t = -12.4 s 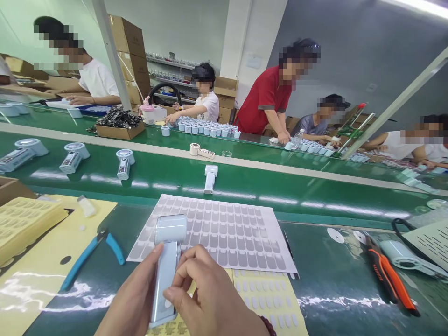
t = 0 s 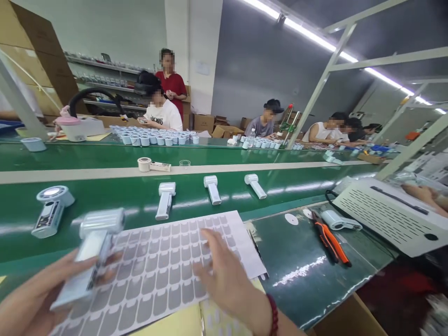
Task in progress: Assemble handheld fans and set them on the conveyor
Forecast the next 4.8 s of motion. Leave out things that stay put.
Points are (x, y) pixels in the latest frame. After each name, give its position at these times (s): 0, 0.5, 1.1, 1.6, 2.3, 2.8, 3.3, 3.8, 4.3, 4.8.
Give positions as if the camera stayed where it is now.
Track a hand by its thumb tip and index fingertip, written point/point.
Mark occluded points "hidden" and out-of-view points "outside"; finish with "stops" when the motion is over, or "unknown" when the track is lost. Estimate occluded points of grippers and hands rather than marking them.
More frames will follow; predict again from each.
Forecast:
light blue handheld fan: hidden (109, 202) (95, 213) stops
light blue handheld fan: (52, 210) (52, 210) (28, 245) outside outside outside outside outside outside outside
right hand: (197, 266)/(198, 233) (231, 221)/(222, 213) (227, 218)/(222, 211) (140, 326)/(160, 275) outside outside outside/(106, 322) outside outside outside

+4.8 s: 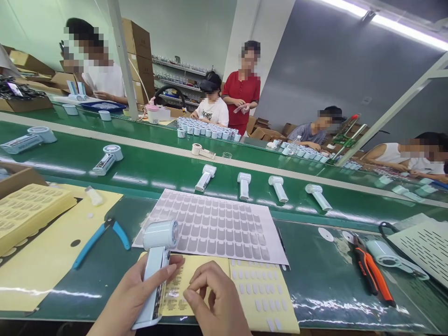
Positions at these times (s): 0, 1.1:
light blue handheld fan: (155, 272) (168, 260)
left hand: (180, 262)/(177, 258) (169, 237)/(172, 237)
right hand: (187, 296)/(189, 303) (168, 285)/(170, 290)

